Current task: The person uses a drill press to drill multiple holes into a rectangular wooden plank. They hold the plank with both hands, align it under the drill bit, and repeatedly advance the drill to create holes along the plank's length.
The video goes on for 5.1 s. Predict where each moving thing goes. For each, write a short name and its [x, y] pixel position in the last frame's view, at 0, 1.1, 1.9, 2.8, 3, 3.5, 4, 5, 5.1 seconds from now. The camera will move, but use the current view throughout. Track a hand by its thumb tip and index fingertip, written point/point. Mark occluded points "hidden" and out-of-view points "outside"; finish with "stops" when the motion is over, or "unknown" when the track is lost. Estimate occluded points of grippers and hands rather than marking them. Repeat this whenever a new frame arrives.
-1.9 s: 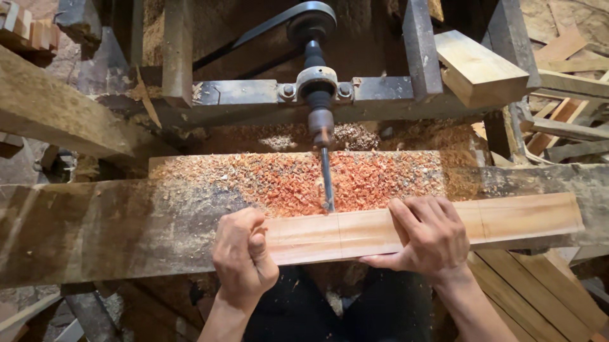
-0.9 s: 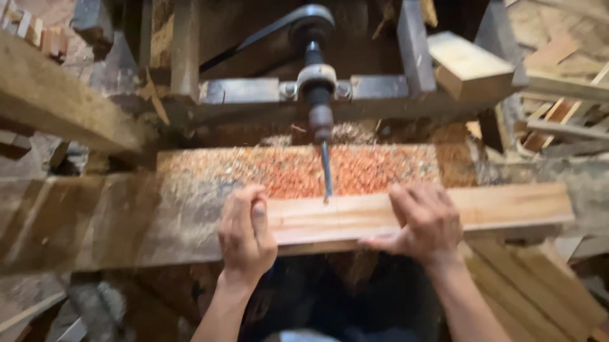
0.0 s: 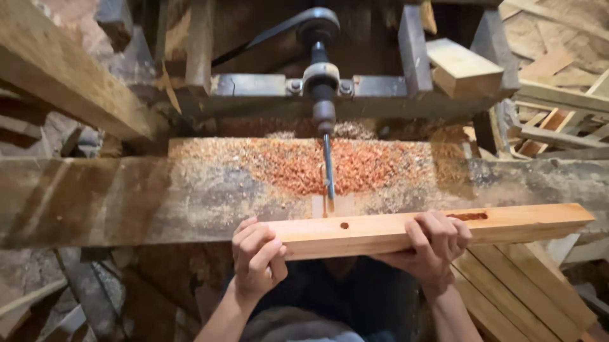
long pale wooden plank: [423, 231] [434, 211] [435, 207] [436, 195] [436, 203] [435, 211] [443, 217] [434, 215] [428, 214]
left hand: [283, 240]/[277, 238] [306, 220]/[287, 191] [296, 211]/[291, 181] [298, 193]/[293, 180] [297, 188]/[294, 174] [300, 184]/[298, 170] [302, 225]/[296, 209] [300, 238]/[286, 202] [305, 229]/[287, 193]
right hand: [367, 242]/[407, 218] [389, 240]/[418, 199] [389, 238]/[419, 197] [389, 230]/[416, 184] [386, 230]/[416, 187] [390, 231]/[419, 193] [389, 239]/[427, 206] [384, 245]/[415, 203] [383, 246]/[412, 201]

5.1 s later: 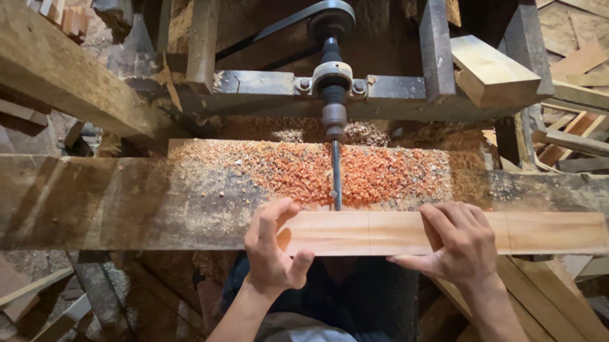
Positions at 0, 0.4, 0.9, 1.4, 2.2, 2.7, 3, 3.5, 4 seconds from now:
long pale wooden plank: [442, 233] [442, 231] [445, 226] [443, 223] [446, 229] [451, 247] [442, 242] [435, 232] [431, 228]
left hand: [307, 247]/[290, 204] [290, 218]/[289, 200] [282, 208]/[288, 201] [280, 198]/[289, 193] [286, 195]/[292, 190] [296, 253]/[294, 244] [292, 241]/[285, 226] [277, 217]/[271, 198] [275, 215]/[273, 200]
right hand: [390, 259]/[425, 213] [388, 253]/[427, 214] [386, 248]/[424, 207] [385, 247]/[424, 206] [386, 242]/[424, 204] [388, 265]/[431, 235] [384, 262]/[425, 225] [378, 256]/[417, 214] [378, 254]/[417, 210]

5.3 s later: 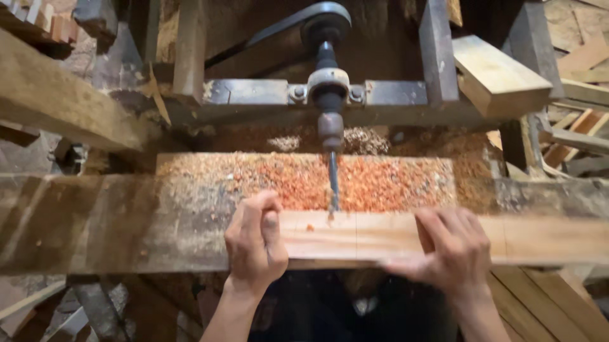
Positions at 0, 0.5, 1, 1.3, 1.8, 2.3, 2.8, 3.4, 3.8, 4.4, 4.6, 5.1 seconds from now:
long pale wooden plank: [441, 238] [445, 252] [442, 271] [436, 268] [433, 252] [431, 249] [437, 243] [432, 232] [430, 221] [428, 209] [427, 215] [430, 250]
left hand: [269, 212]/[273, 201] [271, 206]/[270, 182] [273, 274]/[264, 262] [271, 263]/[260, 246] [261, 232]/[256, 212] [258, 231]/[255, 213] [260, 234]/[259, 219] [260, 238]/[262, 227] [263, 245]/[266, 235] [269, 249]/[272, 238] [267, 239]/[270, 229] [258, 199]/[270, 196]
right hand: [377, 260]/[418, 220] [374, 263]/[420, 224] [378, 283]/[424, 252] [377, 285]/[419, 246] [372, 275]/[412, 231] [370, 272]/[413, 228] [372, 269]/[411, 221] [376, 263]/[411, 212] [376, 259]/[407, 203] [376, 252]/[405, 193] [377, 256]/[406, 200] [365, 267]/[410, 228]

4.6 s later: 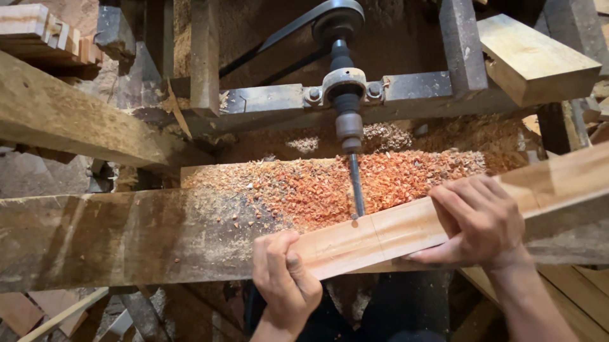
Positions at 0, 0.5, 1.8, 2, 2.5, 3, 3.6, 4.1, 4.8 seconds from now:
long pale wooden plank: [462, 213] [468, 249] [466, 238] [466, 253] [470, 262] [463, 247] [470, 248] [478, 267] [500, 272]
left hand: [294, 246]/[296, 235] [282, 204]/[293, 200] [281, 209]/[282, 196] [285, 233]/[286, 220] [293, 286]/[278, 274] [284, 220]/[279, 202] [282, 213]/[283, 196] [291, 211]/[290, 190] [297, 210]/[297, 193]
right hand: [409, 257]/[437, 196] [396, 268]/[443, 225] [396, 266]/[440, 227] [400, 271]/[445, 236] [403, 278]/[450, 250] [402, 265]/[439, 227] [398, 266]/[440, 230] [405, 271]/[450, 238] [413, 270]/[464, 237]

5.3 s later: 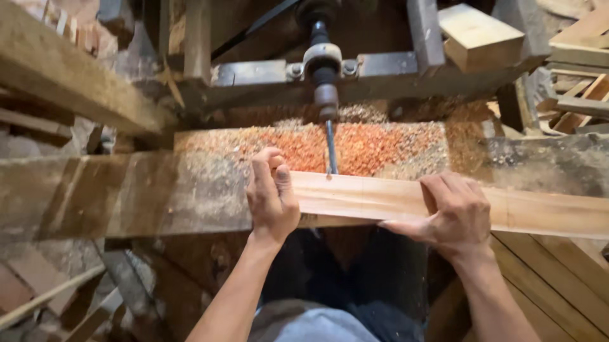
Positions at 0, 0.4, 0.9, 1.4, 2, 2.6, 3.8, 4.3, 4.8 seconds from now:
long pale wooden plank: [445, 204] [454, 206] [450, 196] [435, 165] [437, 172] [440, 180] [445, 173] [440, 163] [440, 175]
left hand: [279, 163]/[279, 153] [290, 166]/[287, 155] [293, 170]/[291, 156] [294, 200]/[290, 192] [283, 187]/[282, 177] [284, 195]/[282, 187] [298, 180]/[293, 171] [303, 180]/[300, 170] [294, 188]/[291, 179]
right hand: [386, 224]/[428, 201] [393, 223]/[434, 198] [394, 221]/[432, 188] [399, 208]/[420, 161] [390, 200]/[417, 157] [392, 211]/[418, 168] [402, 204]/[431, 164] [403, 199]/[427, 152] [396, 203]/[425, 161]

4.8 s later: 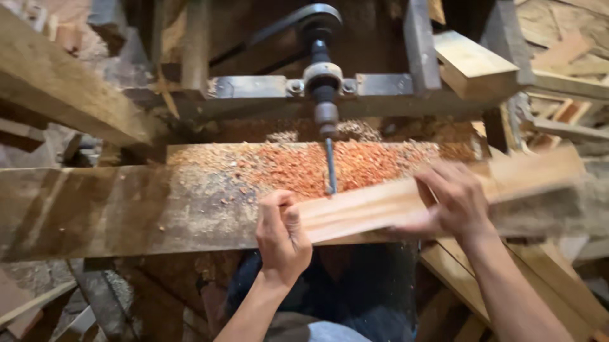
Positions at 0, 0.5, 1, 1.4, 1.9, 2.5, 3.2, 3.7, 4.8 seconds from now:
long pale wooden plank: [434, 196] [428, 192] [431, 202] [418, 200] [420, 203] [422, 223] [427, 230] [441, 242] [431, 206]
left hand: [291, 207]/[288, 197] [286, 213]/[280, 203] [282, 216]/[278, 207] [266, 204]/[264, 194] [268, 213]/[264, 202] [262, 178]/[264, 165] [272, 173]/[273, 158] [288, 173]/[292, 161] [277, 212]/[277, 204]
right hand: [390, 221]/[418, 180] [386, 223]/[416, 186] [385, 230]/[413, 183] [376, 223]/[407, 190] [376, 225]/[412, 197] [366, 236]/[403, 205] [367, 245]/[409, 222] [376, 246]/[420, 223] [384, 228]/[418, 193]

